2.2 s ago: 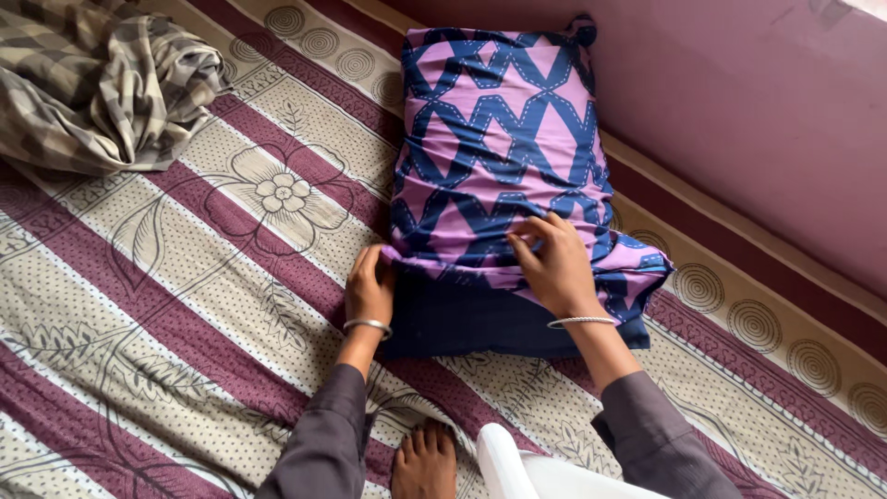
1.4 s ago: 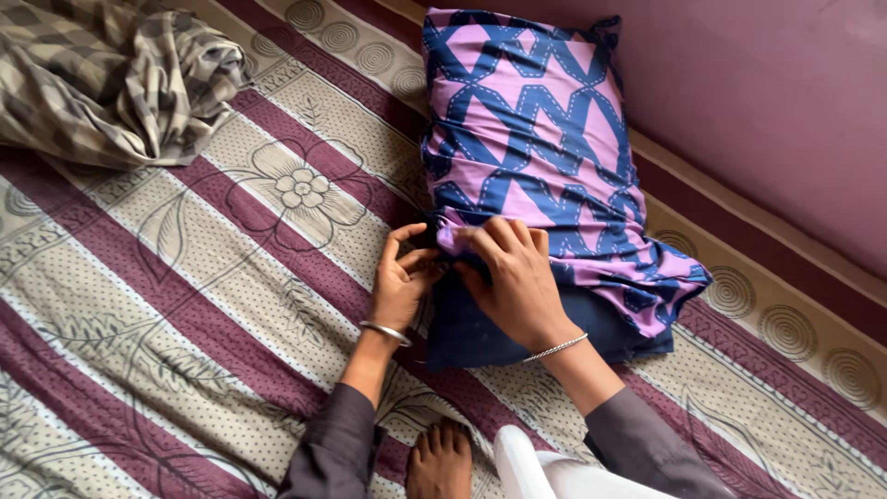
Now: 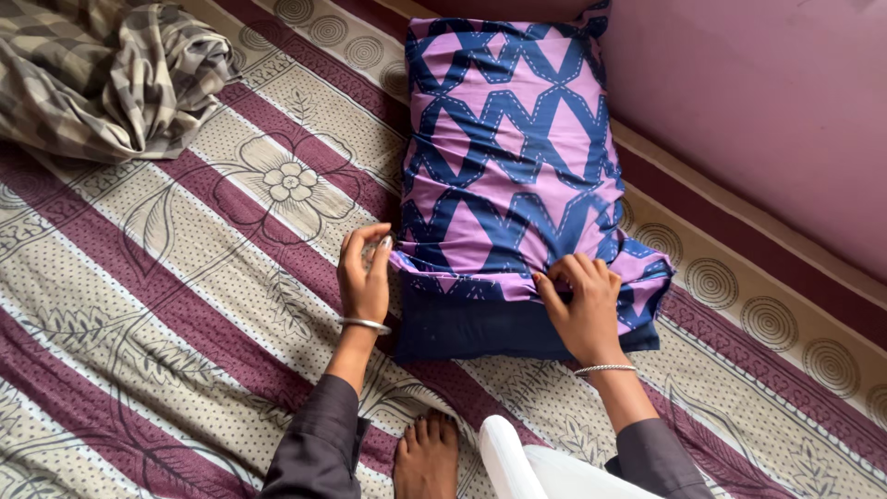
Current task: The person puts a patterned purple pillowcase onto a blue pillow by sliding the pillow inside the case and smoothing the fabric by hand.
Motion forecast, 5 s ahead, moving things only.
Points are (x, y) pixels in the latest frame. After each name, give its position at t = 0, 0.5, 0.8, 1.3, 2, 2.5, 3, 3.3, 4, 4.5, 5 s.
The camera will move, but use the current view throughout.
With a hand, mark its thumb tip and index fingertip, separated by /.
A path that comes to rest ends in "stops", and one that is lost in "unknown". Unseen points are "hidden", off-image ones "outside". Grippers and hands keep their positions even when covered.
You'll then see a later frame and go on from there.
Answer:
purple and blue patterned pillowcase: (513, 159) (517, 160) (523, 165) (523, 166) (524, 174) (520, 164) (521, 167) (524, 149) (514, 165) stops
dark blue pillow: (492, 330) (492, 330) (492, 330) (518, 333) (536, 353) (523, 335) (512, 298) stops
left hand: (387, 243)/(387, 230) (451, 273)/(438, 245) (450, 278)/(436, 244) (439, 285)/(428, 247) (425, 279)/(411, 251) (429, 294)/(410, 255) (446, 231)/(444, 216) (481, 219)/(475, 203) (460, 242)/(446, 206) (406, 250)/(381, 237) (402, 242)/(388, 217)
right hand: (535, 275)/(551, 280) (540, 290)/(555, 290) (591, 284)/(593, 275) (598, 295)/(618, 268) (620, 291)/(632, 268) (629, 277)/(632, 264) (608, 265)/(586, 238) (557, 223)/(560, 207) (535, 260)/(542, 235) (545, 263)/(555, 255) (628, 288)/(612, 248)

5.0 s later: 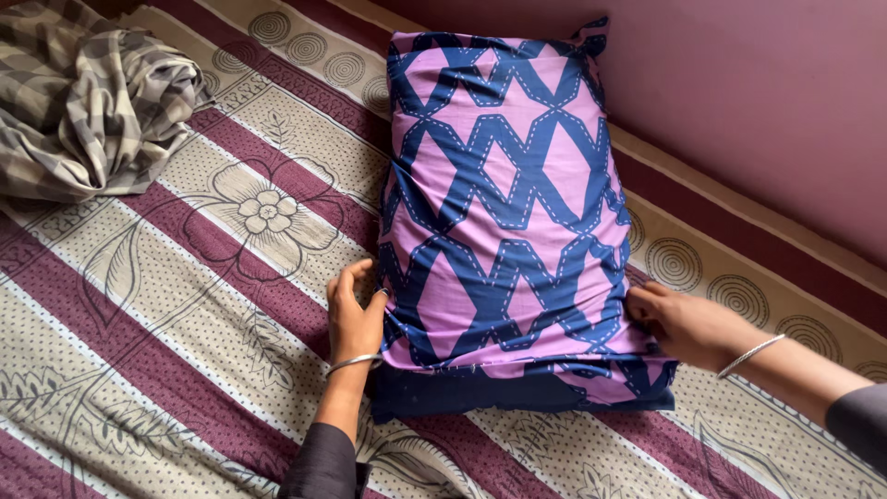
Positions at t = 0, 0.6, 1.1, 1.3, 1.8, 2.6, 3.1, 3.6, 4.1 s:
purple and blue patterned pillowcase: (502, 205) (496, 212) (499, 213) (498, 215) (499, 224) stops
dark blue pillow: (492, 395) (520, 393) (514, 398) (508, 410) (514, 414) (522, 414) (504, 404) (499, 393) (502, 401)
left hand: (383, 292)/(367, 265) (504, 260)/(485, 212) (500, 263)/(481, 216) (494, 266)/(477, 220) (492, 273)/(478, 228) (495, 307)/(473, 254) (386, 235)/(366, 224) (383, 273)/(375, 280) (402, 256)/(376, 231)
right hand: (635, 331)/(614, 287) (621, 298)/(608, 276) (617, 301)/(610, 280) (589, 288)/(605, 265) (565, 329)/(561, 316) (554, 291)/(571, 266) (571, 295)/(563, 284) (565, 285)/(553, 276) (566, 284)/(556, 277)

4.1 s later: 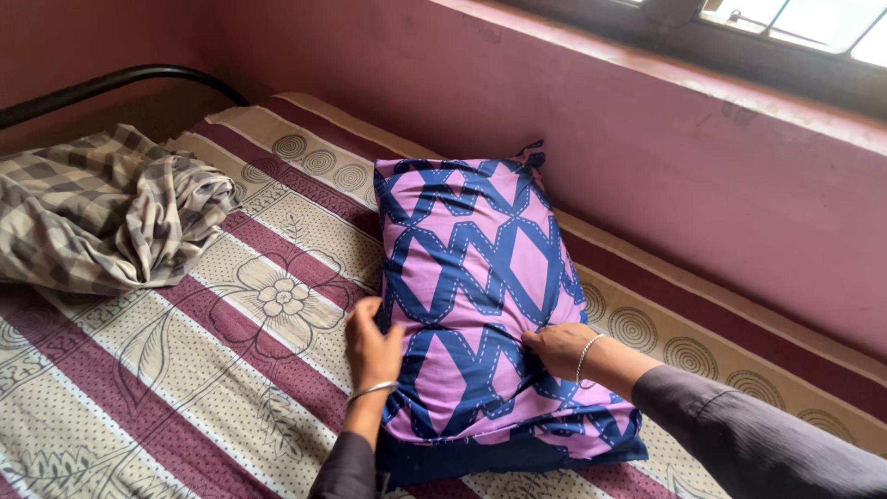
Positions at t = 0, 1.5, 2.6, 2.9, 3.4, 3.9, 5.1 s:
purple and blue patterned pillowcase: (482, 298) (471, 302) (492, 309) stops
dark blue pillow: (482, 457) (480, 462) (474, 481) (475, 483) (475, 478) (467, 480) (456, 479)
left hand: (399, 324)/(378, 303) (460, 345)/(450, 310) (481, 356)/(451, 318) (479, 352)/(443, 349) (497, 316)/(482, 266) (485, 336)/(491, 294) (480, 339)/(488, 299)
right hand: (539, 351)/(532, 345) (537, 323)/(530, 312) (545, 336)/(558, 339) (538, 346)/(548, 334) (547, 335)/(559, 345) (569, 305)/(573, 303) (532, 321)/(541, 326)

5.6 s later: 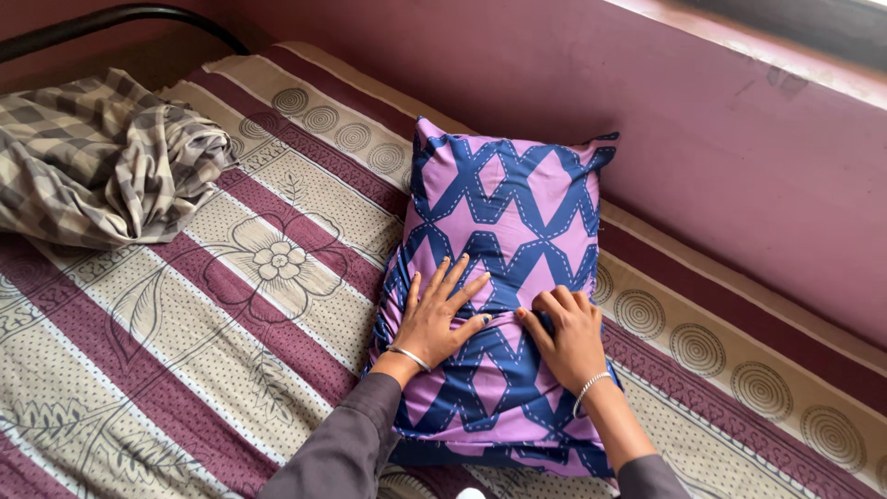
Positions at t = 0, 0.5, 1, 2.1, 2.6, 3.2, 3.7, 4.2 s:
purple and blue patterned pillowcase: (499, 294) (504, 286) (502, 290) (454, 136) (472, 197) (471, 198) (475, 197) (480, 202)
dark blue pillow: (464, 459) (455, 454) (458, 450) (393, 288) (490, 338) (481, 345) (481, 345) (470, 346)
left hand: (485, 324)/(487, 277) (487, 325)/(493, 281) (471, 323)/(469, 279) (525, 248)/(507, 193) (471, 306)/(455, 261) (551, 365)/(552, 277) (540, 369)/(547, 288) (540, 365)/(540, 297)
right hand: (518, 317)/(532, 315) (527, 310)/(542, 333) (533, 330)/(552, 315) (505, 273)/(494, 256) (595, 328)/(605, 307) (584, 288)/(580, 268) (575, 285)/(577, 277) (581, 326)/(589, 294)

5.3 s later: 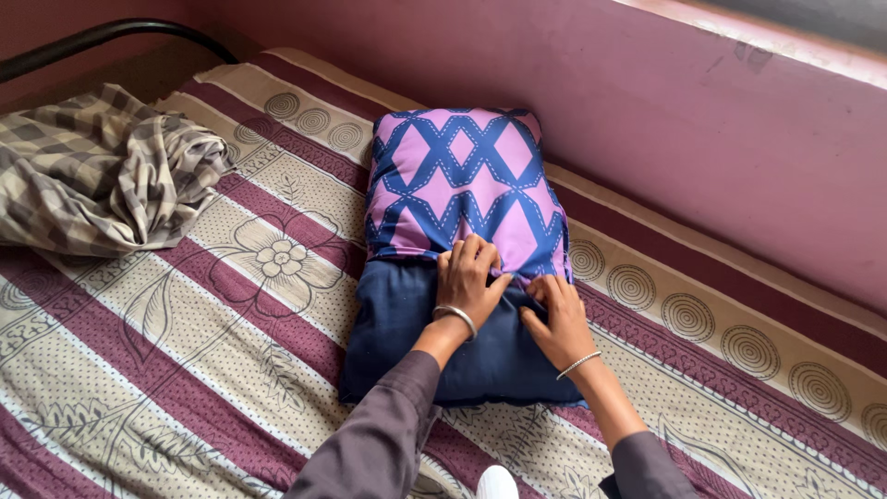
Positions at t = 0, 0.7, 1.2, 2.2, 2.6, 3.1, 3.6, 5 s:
purple and blue patterned pillowcase: (464, 191) (470, 189) (471, 192) (470, 205) (469, 207) (471, 215) (470, 210) (475, 179)
dark blue pillow: (457, 340) (457, 340) (457, 340) (457, 340) (457, 340) (457, 340) (479, 360) (506, 299)
left hand: (511, 276)/(497, 267) (521, 259)/(504, 261) (402, 227)/(410, 219) (341, 303)/(355, 278) (334, 304)/(340, 297) (364, 325)/(363, 323) (403, 334)/(363, 300) (376, 288)/(394, 284)
right hand: (523, 310)/(533, 291) (523, 293)/(540, 272) (547, 302)/(543, 289) (538, 306)/(543, 297) (550, 310)/(549, 295) (578, 332)/(582, 327) (559, 317)/(580, 298) (623, 289)/(598, 274)

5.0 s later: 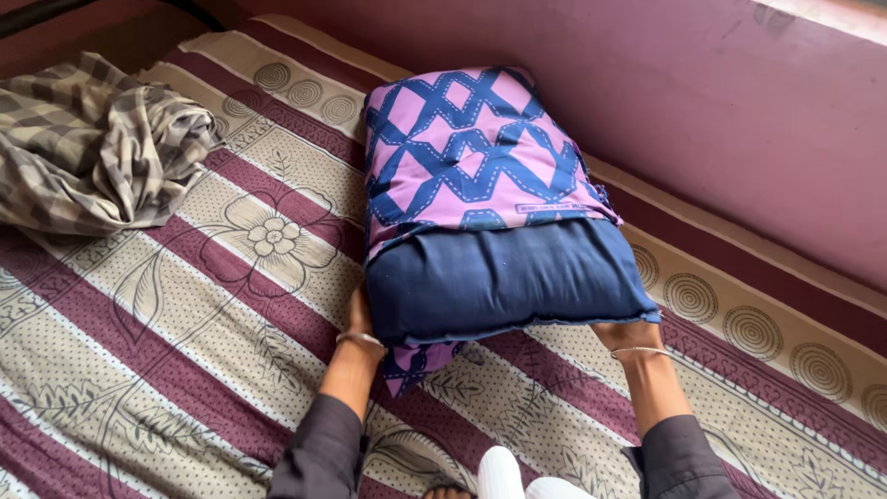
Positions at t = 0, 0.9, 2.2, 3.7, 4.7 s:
purple and blue patterned pillowcase: (471, 155) (466, 159) (458, 169) stops
dark blue pillow: (502, 280) (480, 284) (442, 304) (455, 327) (437, 318)
left hand: (370, 271)/(388, 267) (392, 276)/(379, 261) (522, 284)/(528, 259) (549, 322)/(559, 322) (393, 292)/(373, 272)
right hand: (626, 269)/(601, 254) (596, 312)/(594, 306) (587, 318)/(610, 307) (569, 355)/(577, 343) (540, 305)/(543, 290)

